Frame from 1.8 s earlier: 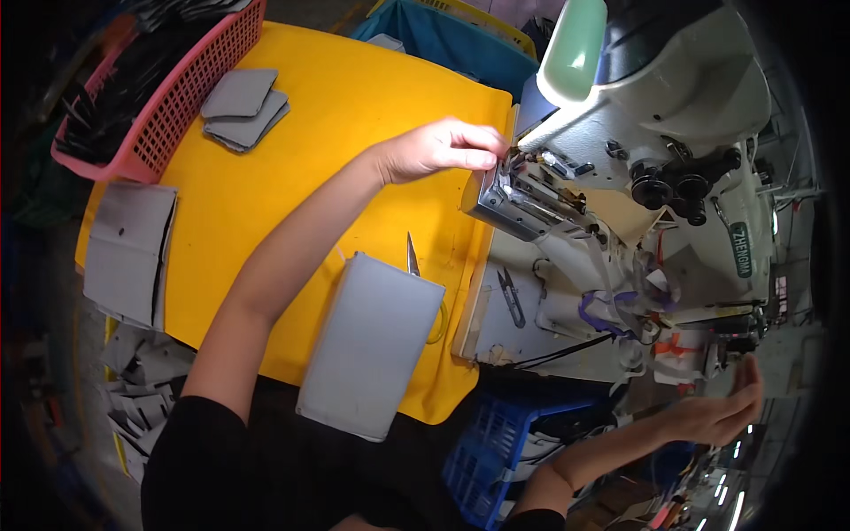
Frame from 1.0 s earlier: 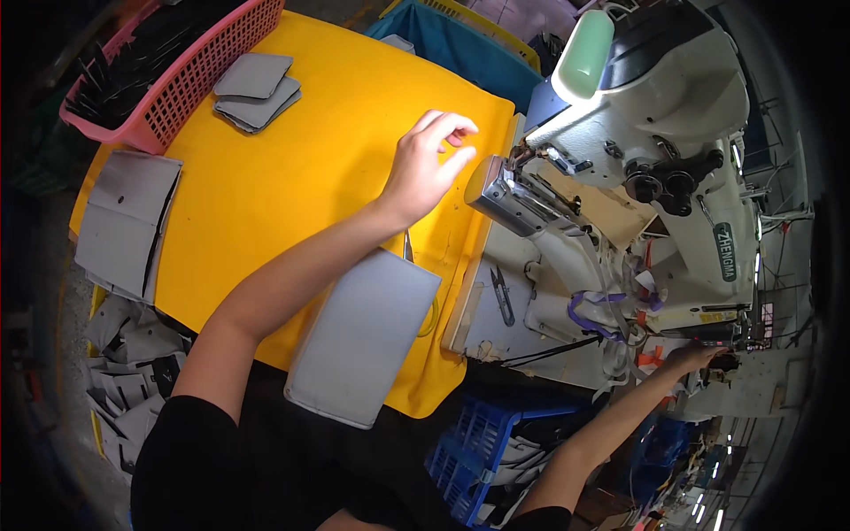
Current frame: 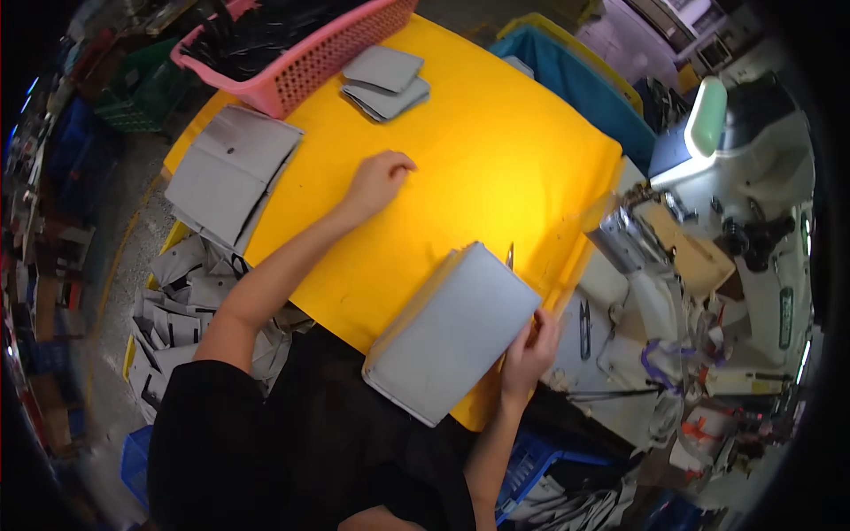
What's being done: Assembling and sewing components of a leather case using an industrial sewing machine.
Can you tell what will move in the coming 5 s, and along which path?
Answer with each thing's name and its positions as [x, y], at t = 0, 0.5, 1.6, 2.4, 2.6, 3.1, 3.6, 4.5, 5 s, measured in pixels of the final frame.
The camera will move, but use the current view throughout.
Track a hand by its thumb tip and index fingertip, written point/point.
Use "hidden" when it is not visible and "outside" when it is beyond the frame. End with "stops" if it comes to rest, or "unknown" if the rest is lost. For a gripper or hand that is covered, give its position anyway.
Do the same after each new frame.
gray leather case body: [454, 333] [454, 333] [454, 333] [454, 333] [454, 333] [454, 333] [454, 333] [432, 384] [427, 411]
gray leather flap with black end panel: hidden hidden hidden hidden hidden [379, 215] [374, 242] [542, 270] [481, 317]
left hand: [401, 172]/[408, 168] [456, 219]/[444, 233] [443, 222]/[445, 225] [375, 217]/[395, 184] [356, 202]/[367, 175] [409, 291]/[431, 261] [383, 264]/[395, 237] [440, 340]/[441, 335] [418, 412]/[419, 397]
right hand: [525, 324]/[532, 310] [536, 360]/[540, 351] [582, 525]/[589, 523] [549, 156]/[567, 133] [504, 168]/[513, 162] [488, 257]/[490, 257] [444, 229]/[448, 218] [555, 338]/[570, 318] [528, 387]/[555, 362]

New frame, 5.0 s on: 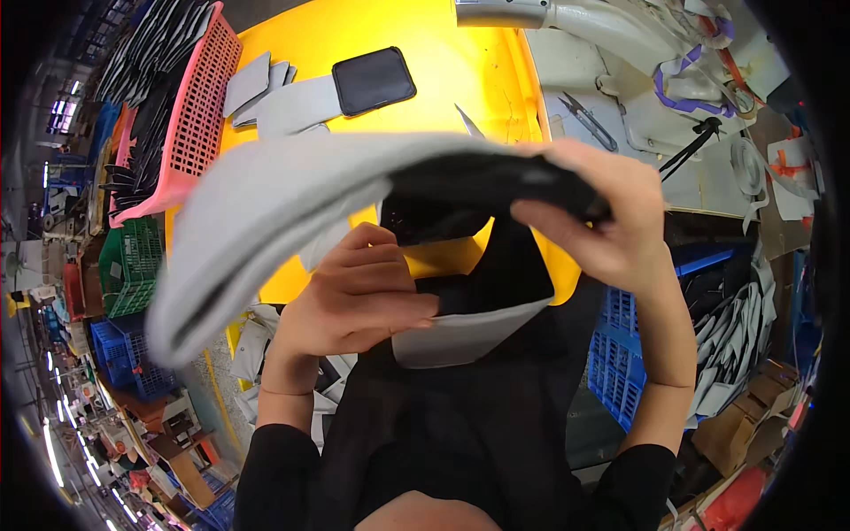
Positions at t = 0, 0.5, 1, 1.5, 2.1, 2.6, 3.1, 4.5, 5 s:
gray leather case body: [467, 319] [451, 321] [455, 314] [458, 325] [461, 337] [461, 349] [462, 317] [359, 42] [359, 40]
gray leather flap with black end panel: [359, 179] [443, 185] [412, 195] [416, 200] [426, 217] [422, 234] [446, 195] hidden hidden
left hand: [436, 326]/[428, 309] [422, 272]/[418, 269] [419, 259]/[410, 259] [424, 279]/[415, 276] [432, 300]/[426, 283] [437, 324]/[442, 307] [440, 249]/[436, 240] outside outside
right hand: [524, 215]/[515, 160] [522, 245]/[499, 224] [512, 254]/[508, 237] [526, 279]/[538, 267] [527, 303]/[546, 303] [533, 322]/[552, 324] [534, 272]/[545, 270] [468, 25]/[466, 44] [464, 14]/[465, 37]

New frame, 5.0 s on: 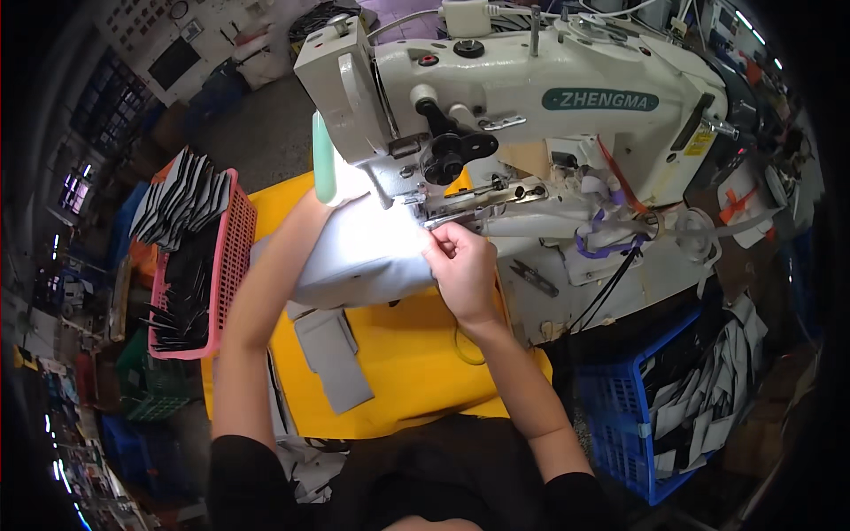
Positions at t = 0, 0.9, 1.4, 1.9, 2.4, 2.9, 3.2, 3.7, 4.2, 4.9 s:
gray leather case body: [359, 255] [313, 232] [319, 217] [321, 221] [322, 230] [323, 231] [321, 232] [320, 230] [321, 224] [330, 251]
left hand: [387, 169]/[396, 146] [237, 250]/[228, 259] [411, 259]/[416, 231] [401, 261]/[413, 238] [391, 265]/[403, 239] [392, 268]/[407, 241] [403, 274]/[426, 246] [409, 270]/[430, 243] [418, 261]/[428, 235] [423, 272]/[428, 244]
right hand: [428, 236]/[431, 253] [393, 262]/[394, 250] [399, 266]/[399, 261] [413, 264]/[420, 263] [424, 249]/[433, 235] [431, 243]/[430, 241] [437, 241]/[428, 243] [411, 269]/[416, 265] [405, 263]/[409, 262] [421, 248]/[416, 261]

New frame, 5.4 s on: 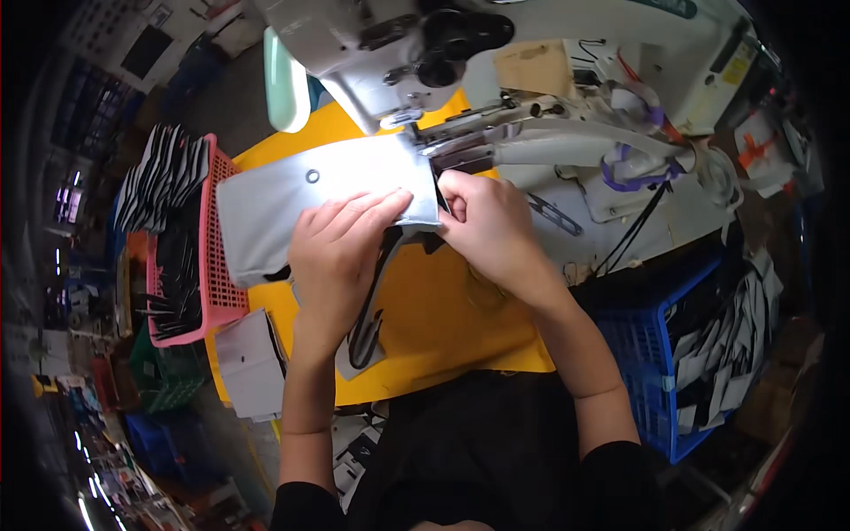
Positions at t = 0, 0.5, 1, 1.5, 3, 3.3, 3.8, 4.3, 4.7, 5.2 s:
gray leather case body: [325, 199] [326, 190] [303, 164] [298, 160] [316, 197] [315, 187] [320, 190] [319, 186] [317, 189] [312, 180]
gray leather flap with black end panel: [375, 292] [368, 278] [383, 232] [355, 241] [393, 288] [384, 272] [369, 256] [385, 262] [395, 267] [398, 264]
left hand: [389, 229]/[408, 195] [359, 264]/[346, 251] [378, 220]/[375, 210] [373, 231]/[358, 217] [417, 189]/[427, 206] [410, 174]/[416, 195] [393, 183]/[414, 184] [414, 183]/[414, 194] [423, 176]/[425, 189] [422, 161]/[429, 179]
right hand: [445, 209]/[457, 213] [430, 216]/[444, 203] [424, 229]/[429, 216] [437, 222]/[441, 206] [454, 203]/[452, 203] [448, 192]/[448, 192] [439, 185]/[439, 184] [441, 183]/[440, 175] [440, 173]/[441, 175] [447, 164]/[442, 180]

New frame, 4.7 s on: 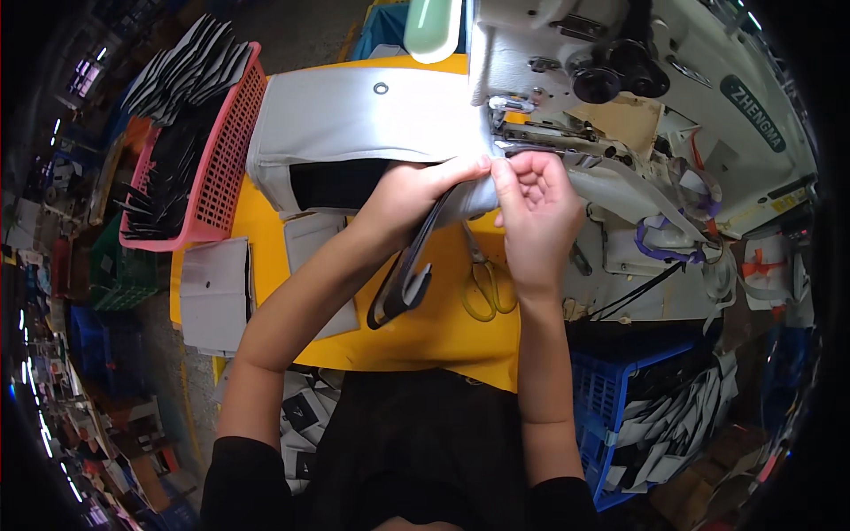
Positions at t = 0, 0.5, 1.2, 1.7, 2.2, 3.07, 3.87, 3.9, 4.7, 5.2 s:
gray leather case body: [365, 137] [360, 126] [358, 99] [355, 125] [343, 160] [351, 159] [361, 149] [356, 150] [376, 177] [367, 173]
gray leather flap with black end panel: [418, 246] [419, 243] [410, 208] [413, 210] [441, 168] [396, 138] [387, 130] [382, 131] [393, 107] [400, 98]
left hand: [485, 167]/[471, 178] [488, 151]/[478, 170] [474, 169]/[451, 163] [481, 151]/[460, 158] [430, 119]/[428, 107] [435, 220]/[462, 198] [326, 121]/[306, 112] [332, 116]/[315, 109] [404, 203]/[387, 178] [416, 196]/[416, 175]
right hand: [499, 170]/[498, 172] [506, 164]/[495, 177] [447, 183]/[459, 188] [456, 195]/[454, 200] [487, 194]/[486, 216] [481, 216]/[486, 221] [465, 207]/[466, 199] [459, 195]/[459, 187] [478, 216]/[490, 200] [492, 198]/[496, 193]

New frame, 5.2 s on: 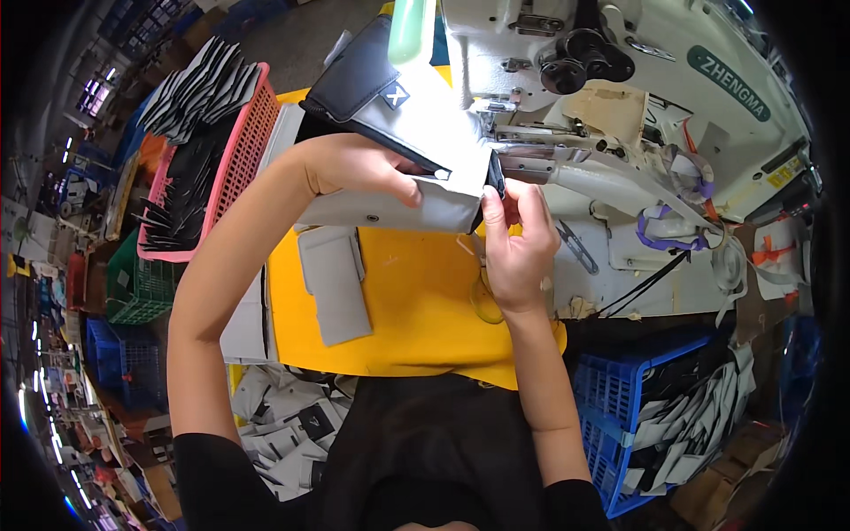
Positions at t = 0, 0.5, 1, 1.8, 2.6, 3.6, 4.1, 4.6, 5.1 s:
gray leather case body: [372, 179] [369, 180] [365, 150] [364, 127] [363, 155] [386, 181] [389, 185] [390, 176] [392, 198]
gray leather flap with black end panel: [398, 109] [399, 112] [423, 81] [413, 80] [397, 87] [408, 49] [400, 96] [404, 99] [391, 115]
left hand: [418, 199]/[418, 181] [460, 187]/[453, 192] [475, 166]/[459, 165] [411, 154]/[447, 118] [471, 174]/[443, 158] [480, 142]/[468, 131] [391, 145]/[390, 121] [389, 222]/[409, 194] [437, 188]/[417, 155]
right hand: [490, 198]/[494, 192] [500, 201]/[494, 201] [496, 186]/[491, 188] [441, 198]/[449, 208] [454, 198]/[451, 195] [475, 204]/[462, 218] [498, 204]/[500, 214] [494, 224]/[489, 230] [500, 219]/[499, 226]

